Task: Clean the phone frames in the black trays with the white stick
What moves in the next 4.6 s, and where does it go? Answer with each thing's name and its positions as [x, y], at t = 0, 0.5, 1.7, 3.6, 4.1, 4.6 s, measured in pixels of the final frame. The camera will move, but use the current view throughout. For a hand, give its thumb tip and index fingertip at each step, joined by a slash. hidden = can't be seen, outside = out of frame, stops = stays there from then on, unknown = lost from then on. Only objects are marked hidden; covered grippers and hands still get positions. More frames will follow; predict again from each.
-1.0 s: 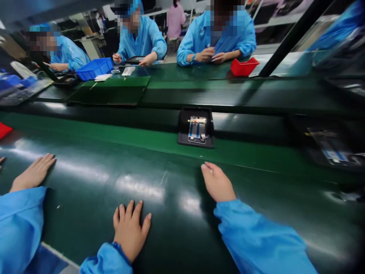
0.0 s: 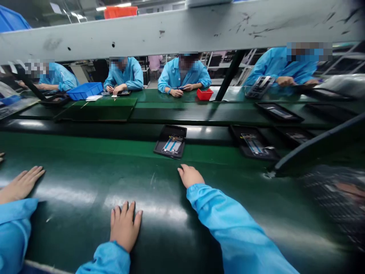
black tray with phone frame: [171, 142] [168, 137] [171, 202] [158, 220] stops
left hand: [137, 212]/[132, 202] [136, 216]/[131, 207] [148, 221]/[141, 209] [162, 237]/[162, 240] unknown
right hand: [179, 168]/[181, 165] [170, 156]/[172, 152] [167, 237]/[166, 235] [174, 236]/[171, 232] [174, 239]/[172, 254] [181, 231]/[178, 235]

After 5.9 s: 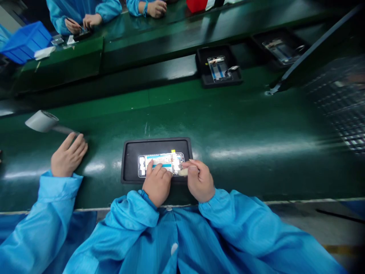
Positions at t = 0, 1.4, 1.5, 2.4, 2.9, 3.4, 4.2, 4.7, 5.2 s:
white stick: [183, 173] hidden hidden [181, 167] [180, 166] [177, 159] [175, 160] hidden hidden
left hand: [169, 176]/[171, 176] [169, 176]/[172, 176] [169, 176]/[172, 176] [156, 162]/[158, 156] [165, 164]/[166, 164] [169, 164]/[170, 161] [169, 164]/[170, 161] [169, 165]/[169, 161] [167, 167]/[169, 160]
right hand: [190, 167]/[187, 162] [177, 171]/[173, 171] [173, 172]/[170, 173] [185, 156]/[184, 151] [184, 152]/[182, 149] [181, 149]/[180, 144] [180, 154]/[177, 148] [173, 157]/[169, 156] [164, 159]/[162, 160]

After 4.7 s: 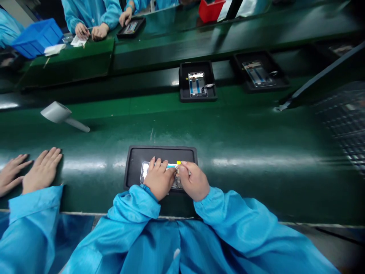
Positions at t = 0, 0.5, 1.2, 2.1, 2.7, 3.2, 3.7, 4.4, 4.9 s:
white stick: hidden hidden [182, 168] [197, 166] [198, 161] [197, 160] hidden hidden hidden
black tray with phone frame: [161, 168] [161, 168] [161, 168] [168, 178] [125, 181] [5, 174] stops
black tray with phone frame: [197, 81] [197, 81] [197, 81] [197, 81] [197, 81] [197, 81] [197, 81] [167, 105] [160, 161]
left hand: [173, 173]/[173, 169] [171, 175]/[173, 167] [171, 171]/[172, 168] [138, 157]/[132, 151] [96, 190]/[97, 186] unknown
right hand: [180, 167]/[175, 164] [171, 168]/[167, 169] [188, 163]/[186, 156] [202, 153]/[199, 155] [204, 147]/[202, 152] [201, 148]/[198, 152] [185, 122]/[184, 120] [171, 139]/[179, 140] [169, 188]/[166, 183]

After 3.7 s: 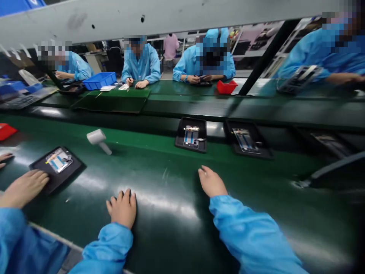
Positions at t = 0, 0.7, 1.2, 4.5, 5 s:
white stick: hidden hidden hidden [197, 235] [183, 228]
black tray with phone frame: [191, 135] [190, 157] [173, 205] [166, 210] [166, 210]
left hand: [131, 196]/[127, 190] [135, 193]/[132, 190] [141, 206]/[137, 197] [163, 229]/[164, 228] [162, 228]/[165, 228]
right hand: [199, 170]/[199, 167] [184, 183]/[191, 186] [173, 242]/[170, 234] [187, 212]/[186, 204] [188, 222]/[190, 212]

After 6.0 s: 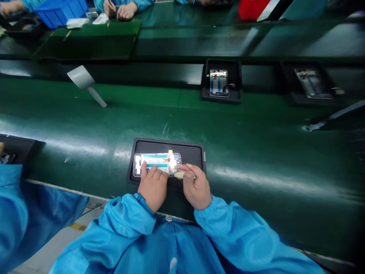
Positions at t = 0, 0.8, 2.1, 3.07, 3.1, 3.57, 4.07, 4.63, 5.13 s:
white stick: [181, 175] [182, 166] [176, 159] [174, 159] [174, 159] [175, 160] [176, 162] [175, 160] [180, 157]
black tray with phone frame: [167, 162] [167, 162] [167, 162] [167, 162] [167, 162] [167, 162] [167, 162] [167, 162] [159, 167]
left hand: [165, 177]/[168, 177] [164, 177]/[166, 178] [163, 163]/[165, 160] [160, 165]/[165, 162] [160, 165]/[165, 162] [161, 166]/[166, 162] [169, 166]/[170, 163] [168, 164]/[169, 163] unknown
right hand: [184, 174]/[182, 166] [190, 153]/[185, 151] [181, 149]/[180, 144] [179, 153]/[176, 147] [179, 153]/[176, 147] [169, 157]/[164, 155] [179, 152]/[177, 155] [177, 149]/[178, 147] [190, 143]/[188, 141]

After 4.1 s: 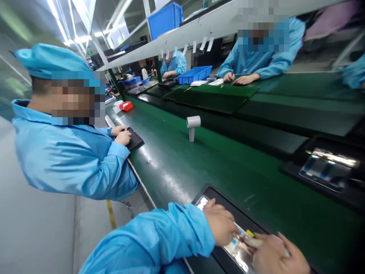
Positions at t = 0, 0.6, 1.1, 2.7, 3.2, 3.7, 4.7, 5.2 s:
white stick: [253, 243] [252, 239] [265, 243] [294, 258] [292, 251] [276, 245] hidden hidden
black tray with phone frame: [240, 236] [240, 236] [232, 228] [220, 239] [162, 165] [141, 141] stops
black tray with phone frame: [325, 169] [325, 169] [325, 169] [325, 169] [325, 169] [325, 169] [259, 218] [225, 230]
right hand: [266, 234]/[259, 236] [264, 228]/[264, 227] [300, 243]/[292, 236] [330, 255]/[308, 251] [313, 242]/[315, 249] [293, 225]/[289, 229] [207, 246]/[209, 233] [172, 237]/[170, 228]

